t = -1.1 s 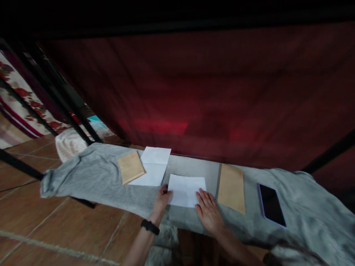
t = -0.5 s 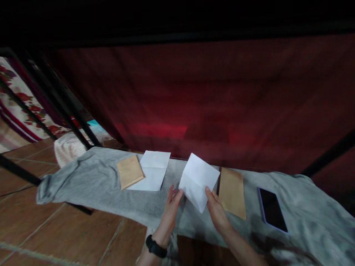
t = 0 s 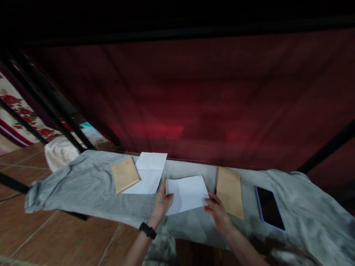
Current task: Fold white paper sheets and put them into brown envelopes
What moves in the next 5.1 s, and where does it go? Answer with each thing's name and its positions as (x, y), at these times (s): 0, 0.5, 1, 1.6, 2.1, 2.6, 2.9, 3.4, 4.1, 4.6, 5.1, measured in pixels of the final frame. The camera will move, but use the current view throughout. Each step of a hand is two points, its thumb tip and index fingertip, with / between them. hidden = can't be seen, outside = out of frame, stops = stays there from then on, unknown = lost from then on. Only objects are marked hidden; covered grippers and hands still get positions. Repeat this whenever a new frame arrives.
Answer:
left hand: (173, 195)/(166, 179) (181, 199)/(183, 188) (184, 202)/(186, 191) (182, 197)/(184, 189) (175, 202)/(174, 190) (186, 196)/(185, 186) (178, 201)/(175, 189) (178, 202)/(174, 189) (188, 196)/(187, 186) (177, 198)/(171, 186) (176, 201)/(170, 189)
right hand: (206, 200)/(208, 194) (205, 212)/(203, 202) (185, 196)/(183, 188) (187, 196)/(185, 186) (186, 195)/(186, 186) (189, 199)/(189, 189) (188, 198)/(189, 188) (185, 195)/(187, 186) (192, 200)/(193, 189) (190, 200)/(193, 189) (188, 197)/(190, 187)

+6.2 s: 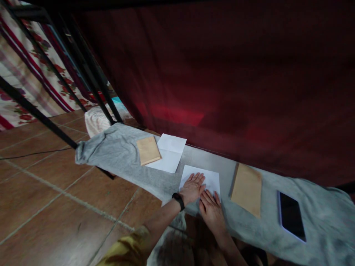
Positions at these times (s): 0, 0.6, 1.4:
left hand: (204, 188)/(205, 179) (205, 183)/(205, 172) (200, 219)/(205, 198)
right hand: (202, 203)/(197, 195) (205, 203)/(199, 196) (209, 200)/(206, 191)

